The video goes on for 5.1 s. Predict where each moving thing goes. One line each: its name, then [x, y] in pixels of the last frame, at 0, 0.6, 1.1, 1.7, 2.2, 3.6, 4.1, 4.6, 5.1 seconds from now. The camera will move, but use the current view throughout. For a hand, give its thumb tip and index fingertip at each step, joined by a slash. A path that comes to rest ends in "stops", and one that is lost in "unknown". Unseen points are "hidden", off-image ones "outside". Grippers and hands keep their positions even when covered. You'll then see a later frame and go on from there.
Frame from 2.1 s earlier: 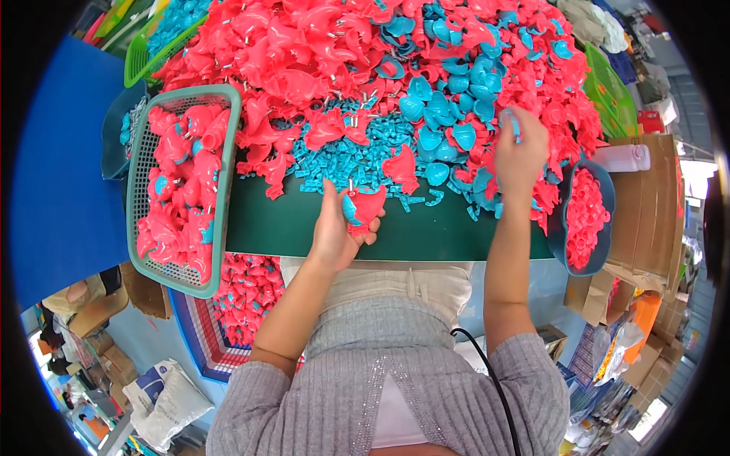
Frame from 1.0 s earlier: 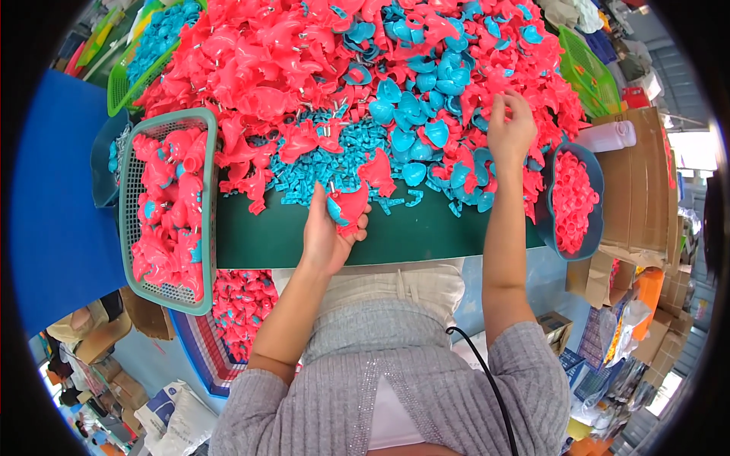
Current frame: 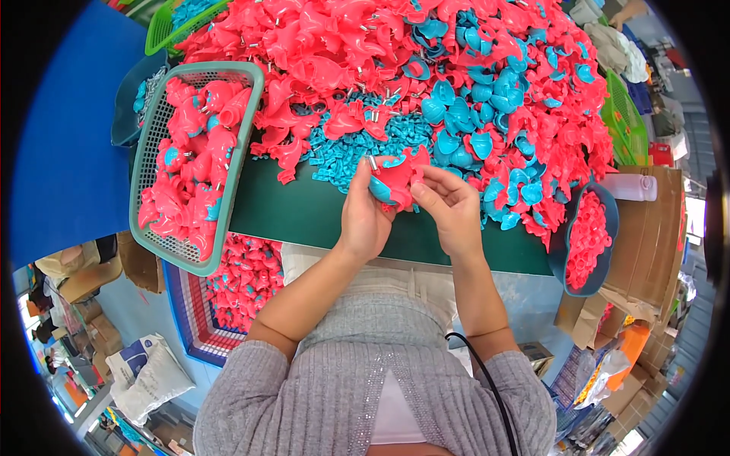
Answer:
pink toy bird with blue wings: [392, 182] [399, 200] [402, 201] [403, 201] [409, 201] [396, 214] [392, 200] [404, 198] [393, 215]
left hand: [355, 161]/[394, 158] [360, 162]/[407, 167] [363, 168]/[411, 172] [359, 168]/[415, 173] [346, 162]/[419, 163] [414, 234]/[407, 190] [410, 228]/[389, 170] [401, 224]/[389, 172] [391, 233]/[379, 185]
right hand: [416, 190]/[414, 168] [411, 221]/[410, 182] [413, 224]/[411, 182] [418, 222]/[414, 179] [426, 216]/[414, 169] [411, 210]/[388, 181] [404, 212]/[399, 169] [427, 216]/[417, 167] [393, 226]/[391, 196]

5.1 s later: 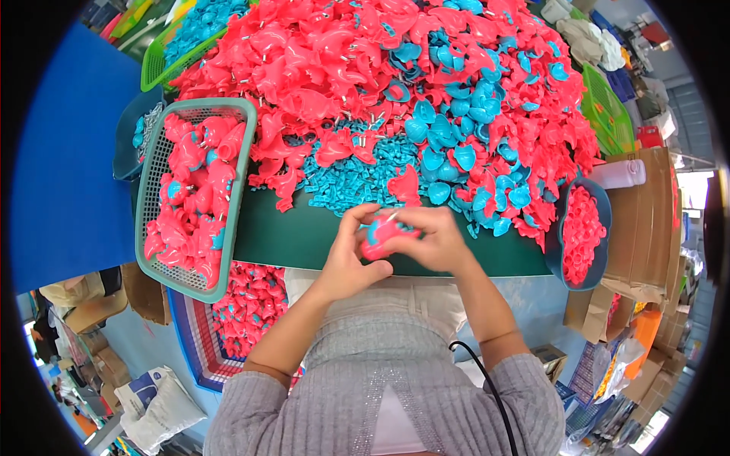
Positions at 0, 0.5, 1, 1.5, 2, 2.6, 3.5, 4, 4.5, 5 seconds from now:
pink toy bird with blue wings: [386, 233] [341, 243] [358, 227] [344, 219] [358, 162] [367, 174] hidden hidden hidden hidden
blue plastic wing: hidden [356, 209] [356, 209] [356, 209] [356, 209] [356, 209] [356, 209] [356, 209] [358, 177] [393, 138]
small pink ring cap: hidden hidden hidden hidden [397, 161] [393, 186] hidden hidden hidden hidden
left hand: [386, 249]/[370, 205] [347, 233]/[341, 234] [361, 218]/[362, 220] [349, 222]/[343, 210] [331, 161]/[357, 147] [351, 181]/[371, 158] [338, 238]/[328, 224] [347, 202]/[336, 175] [357, 192]/[353, 164] [337, 139]/[337, 127]
right hand: [387, 243]/[382, 214] [427, 155]/[426, 143] [397, 137]/[401, 131] [391, 131]/[396, 128] [401, 169]/[402, 147] [399, 201]/[400, 176] [393, 237]/[398, 220] [424, 223]/[433, 208] [397, 213]/[404, 194] [397, 213]/[408, 199]

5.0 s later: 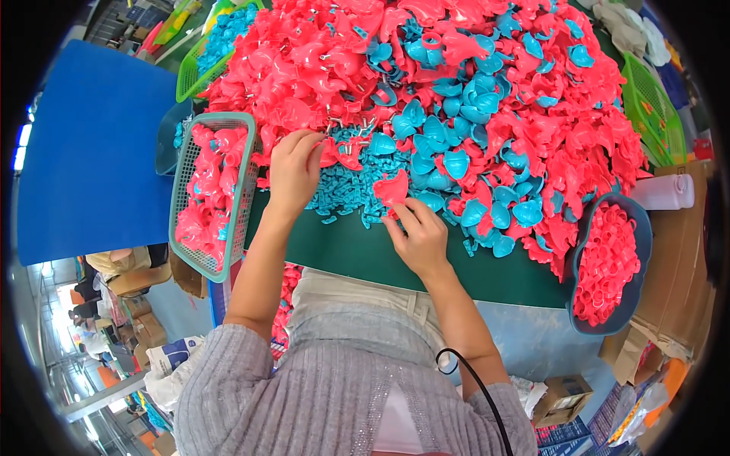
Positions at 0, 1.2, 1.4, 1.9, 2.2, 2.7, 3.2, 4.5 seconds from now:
pink toy body half shell: [391, 189] [355, 225] [357, 226] [346, 224] [345, 239] [348, 252] [354, 241] [344, 251]
small metal pin: hidden hidden hidden [354, 191] [348, 216] [347, 229] [353, 217] [353, 221]
left hand: [323, 148]/[321, 136] [350, 217]/[348, 211] [352, 221]/[352, 215] [345, 212]/[346, 206] [350, 223]/[352, 219] [349, 237]/[351, 234] [351, 231]/[352, 224] [352, 236]/[354, 227]
right hand: [387, 220]/[397, 207] [362, 149]/[371, 144] [361, 148]/[373, 143] [353, 200]/[351, 189] [355, 216]/[353, 209] [354, 228]/[354, 224] [402, 228]/[409, 225] [366, 241]/[363, 234]

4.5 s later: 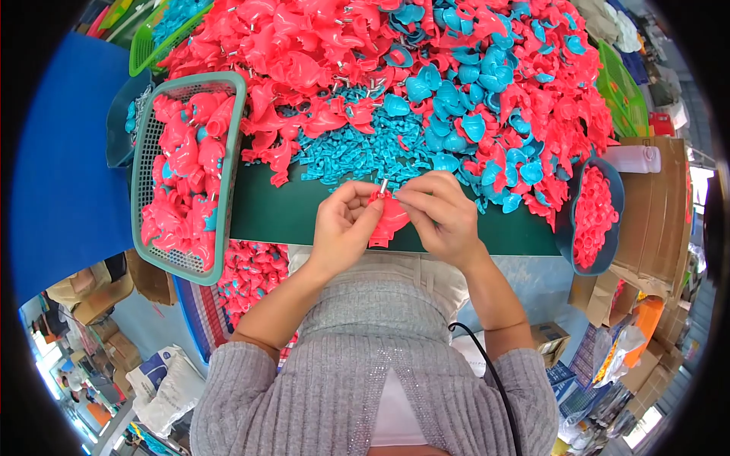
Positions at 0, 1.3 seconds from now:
pink toy body half shell: [387, 219] [362, 179]
small metal pin: [383, 186] [338, 170]
left hand: [380, 203]/[381, 193] [368, 176]/[365, 162]
right hand: [402, 206]/[403, 198] [422, 143]/[432, 142]

